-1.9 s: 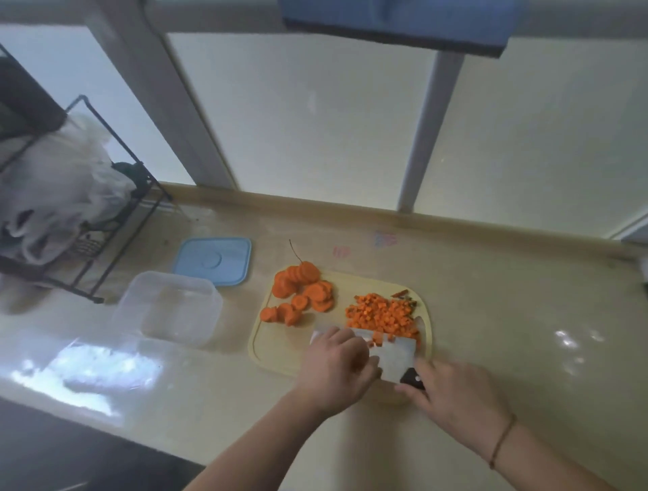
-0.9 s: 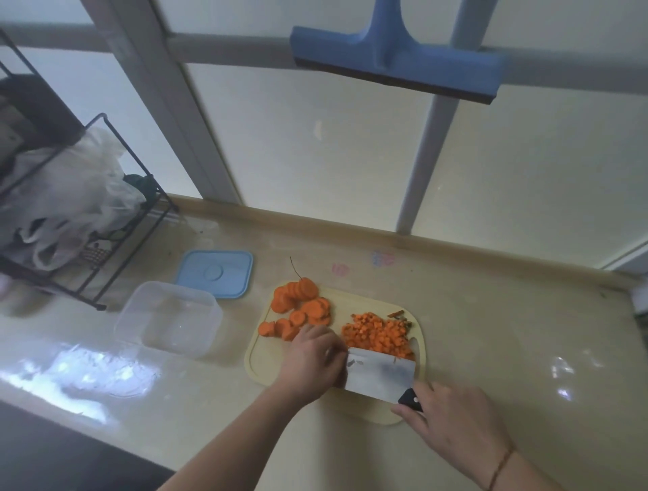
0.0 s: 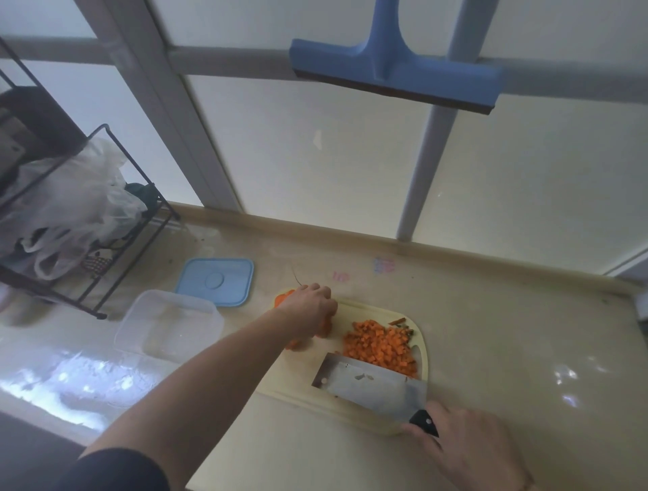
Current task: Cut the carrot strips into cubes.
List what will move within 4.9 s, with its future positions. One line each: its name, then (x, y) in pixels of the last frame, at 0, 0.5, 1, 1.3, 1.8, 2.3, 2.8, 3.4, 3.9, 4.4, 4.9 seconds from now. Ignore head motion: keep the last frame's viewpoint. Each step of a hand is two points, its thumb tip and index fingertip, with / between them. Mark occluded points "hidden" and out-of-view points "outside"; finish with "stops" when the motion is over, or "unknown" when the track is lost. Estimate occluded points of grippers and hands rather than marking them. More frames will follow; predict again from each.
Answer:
steel cleaver with black handle: (383, 391) (379, 398) (382, 422) (418, 403) (413, 395) (392, 365) (385, 365) (376, 390) (380, 369) (360, 403) (364, 402)
stack of carrot slices: (324, 326) (324, 328) (324, 330) (310, 374) (321, 398) (325, 402) (325, 407) (322, 409) (329, 407) (329, 397) (330, 389)
left hand: (327, 322)/(335, 305) (326, 324)/(340, 313) (327, 322)/(324, 317) (303, 367)/(311, 362) (325, 403)/(314, 382) (331, 413)/(318, 389) (333, 421)/(323, 393) (332, 416)/(320, 402) (339, 415)/(325, 401) (340, 412)/(344, 396) (339, 413)/(341, 398)
right hand: (431, 439)/(418, 396) (431, 442)/(411, 390) (436, 455)/(440, 440) (464, 406)/(481, 394) (440, 372)/(449, 356) (413, 338)/(425, 338) (405, 340)/(426, 333) (406, 382)/(429, 400) (406, 369)/(431, 396) (397, 421)/(411, 435) (401, 415)/(414, 434)

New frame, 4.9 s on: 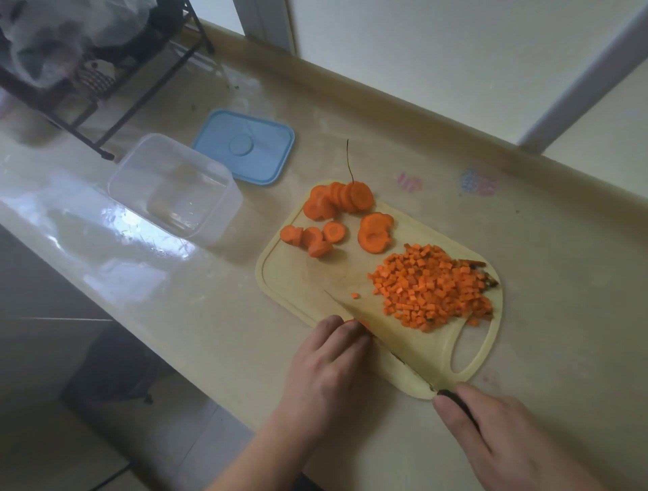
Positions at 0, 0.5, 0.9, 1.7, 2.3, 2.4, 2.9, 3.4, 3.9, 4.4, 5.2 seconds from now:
steel cleaver with black handle: (400, 359) (387, 334) (387, 355) (371, 334) (385, 369) (382, 363) (372, 338) (367, 354) (369, 337) (367, 362) (387, 327)
stack of carrot slices: (354, 322) (359, 330) (355, 320) (358, 324) (360, 327) (359, 326) (354, 336) (357, 321) (354, 339) (355, 323) (354, 323)
left hand: (357, 349)/(365, 334) (356, 351)/(361, 336) (352, 352)/(359, 336) (358, 349)/(361, 337) (352, 352)/(359, 341) (351, 355)/(361, 342) (347, 357)/(357, 339) (349, 354)/(356, 339) (344, 364)/(350, 348) (345, 365)/(351, 352) (349, 358)/(355, 350)
right hand: (461, 410)/(455, 419) (427, 359)/(438, 390) (446, 401)/(441, 410) (411, 369)/(415, 384) (455, 430)/(440, 414) (441, 417)/(428, 408) (412, 372)/(426, 400) (413, 392)/(420, 403) (407, 371)/(427, 397) (418, 405)/(436, 417) (433, 376)/(433, 396)

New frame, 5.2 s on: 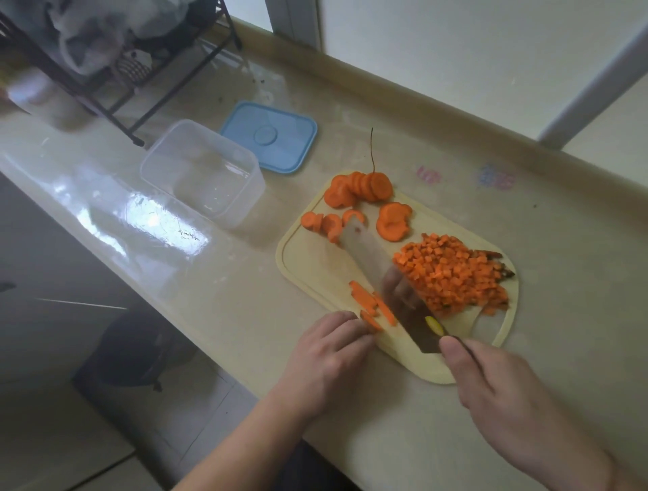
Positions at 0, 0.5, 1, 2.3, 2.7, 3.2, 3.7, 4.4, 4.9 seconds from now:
steel cleaver with black handle: (407, 304) (444, 317) (456, 318) (420, 322) (426, 314) (432, 307) (436, 303) (424, 310) (411, 311)
stack of carrot slices: (371, 308) (377, 310) (388, 312) stops
left hand: (364, 341)/(370, 333) (367, 318)/(363, 294) (382, 325)/(385, 312) (387, 317)/(378, 304) (390, 315)/(382, 306) (390, 315)/(377, 309) (388, 316)/(373, 312) (387, 316)/(376, 307) (382, 318)/(374, 307)
right hand: (453, 346)/(449, 373) (503, 363)/(505, 404) (499, 360)/(509, 405) (464, 365)/(469, 394) (475, 348)/(486, 382) (484, 343)/(494, 376) (485, 328)/(499, 370) (472, 339)/(483, 376) (453, 339)/(464, 379)

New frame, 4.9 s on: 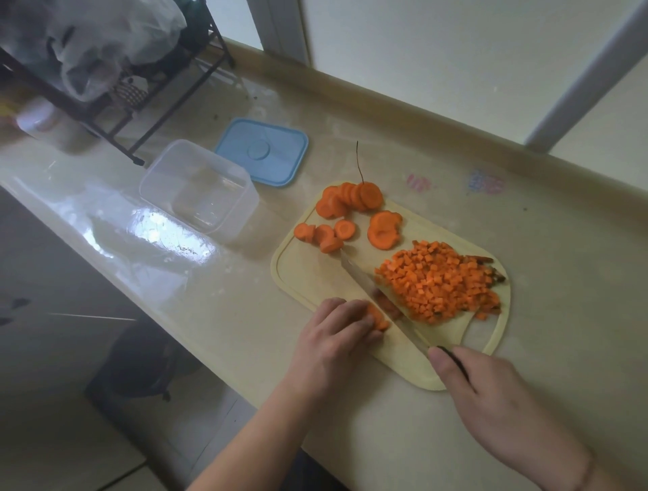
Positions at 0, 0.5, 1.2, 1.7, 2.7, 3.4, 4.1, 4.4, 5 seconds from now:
steel cleaver with black handle: (400, 319) (399, 308) (405, 319) (411, 338) (405, 336) (406, 324) (386, 326) (411, 329) (403, 343)
stack of carrot slices: (377, 317) (374, 302) (371, 302) (366, 293) hidden (362, 302) hidden hidden (357, 309)
left hand: (375, 326)/(367, 315) (373, 311)/(367, 298) (370, 314)/(368, 305) (369, 312)/(376, 303) (367, 314)/(372, 307) (364, 318)/(363, 309) (362, 314)/(366, 310) (362, 316)/(362, 312) (347, 306)/(346, 303)
right hand: (439, 347)/(455, 386) (435, 340)/(446, 371) (444, 348)/(458, 385) (470, 384)/(458, 399) (466, 386)/(451, 398) (445, 360)/(453, 387) (427, 365)/(425, 379) (461, 370)/(458, 389) (465, 394)/(453, 397)

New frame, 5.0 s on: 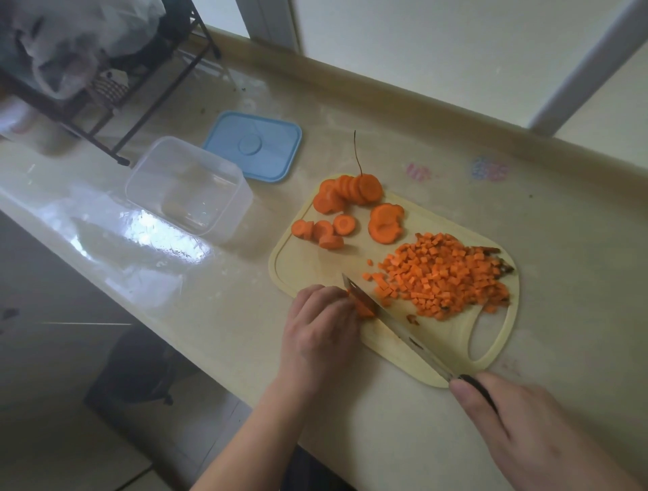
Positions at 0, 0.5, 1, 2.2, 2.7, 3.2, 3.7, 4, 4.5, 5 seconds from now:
steel cleaver with black handle: (413, 342) (418, 340) (414, 332) (382, 326) (411, 311) (438, 325) (430, 328) (433, 332) (420, 338) (422, 348)
left hand: (351, 305)/(350, 301) (359, 310)/(357, 298) (352, 311)/(351, 305) (361, 320)/(363, 312) (366, 309)/(372, 304) (311, 280)/(325, 294) (386, 271)/(401, 270) (404, 291)/(419, 291) (351, 242)/(373, 228) (373, 211)/(404, 198)
right hand: (484, 397)/(466, 395) (499, 398)/(469, 390) (469, 382)/(470, 397) (437, 360)/(434, 376) (463, 357)/(467, 389) (460, 390)/(482, 387) (434, 376)/(474, 395) (431, 372)/(471, 396) (442, 392)/(475, 416) (450, 407)/(483, 440)

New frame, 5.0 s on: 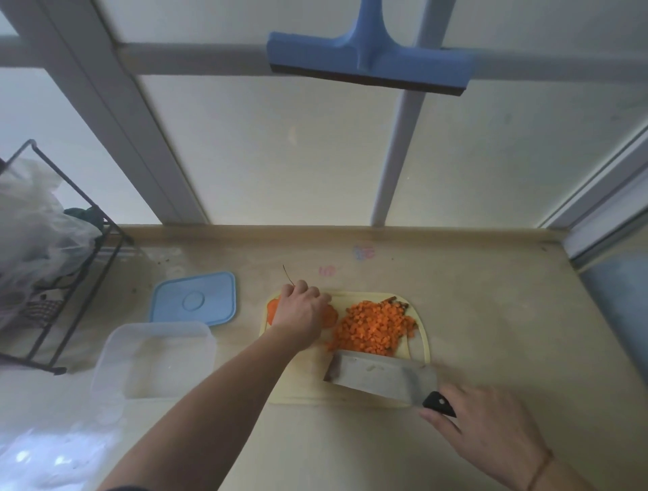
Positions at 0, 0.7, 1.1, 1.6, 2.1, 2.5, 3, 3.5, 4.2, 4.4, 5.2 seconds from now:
steel cleaver with black handle: (391, 379) (400, 381) (400, 381) (379, 375) (375, 381) (380, 378) (379, 381) (365, 367) (374, 379) (349, 372) (377, 382)
stack of carrot slices: (328, 316) (334, 312) (333, 294) (330, 385) (338, 382) (336, 376) (332, 377) stops
left hand: (314, 308)/(328, 291) (334, 305)/(333, 301) (320, 287)/(329, 276) (319, 389)/(321, 372) (344, 400)/(340, 382) (341, 391)/(339, 376) (340, 393)/(337, 380) (342, 391)/(338, 381) (337, 394)/(338, 379) (339, 387)/(338, 378) (339, 384)/(336, 379)
right hand: (423, 400)/(450, 413) (451, 427)/(443, 397) (447, 417)/(444, 396) (409, 377)/(438, 398) (411, 379)/(427, 403) (426, 377)/(426, 394) (423, 373)/(417, 394) (397, 364)/(415, 390) (418, 371)/(413, 393) (384, 371)/(393, 389) (422, 378)/(417, 399)

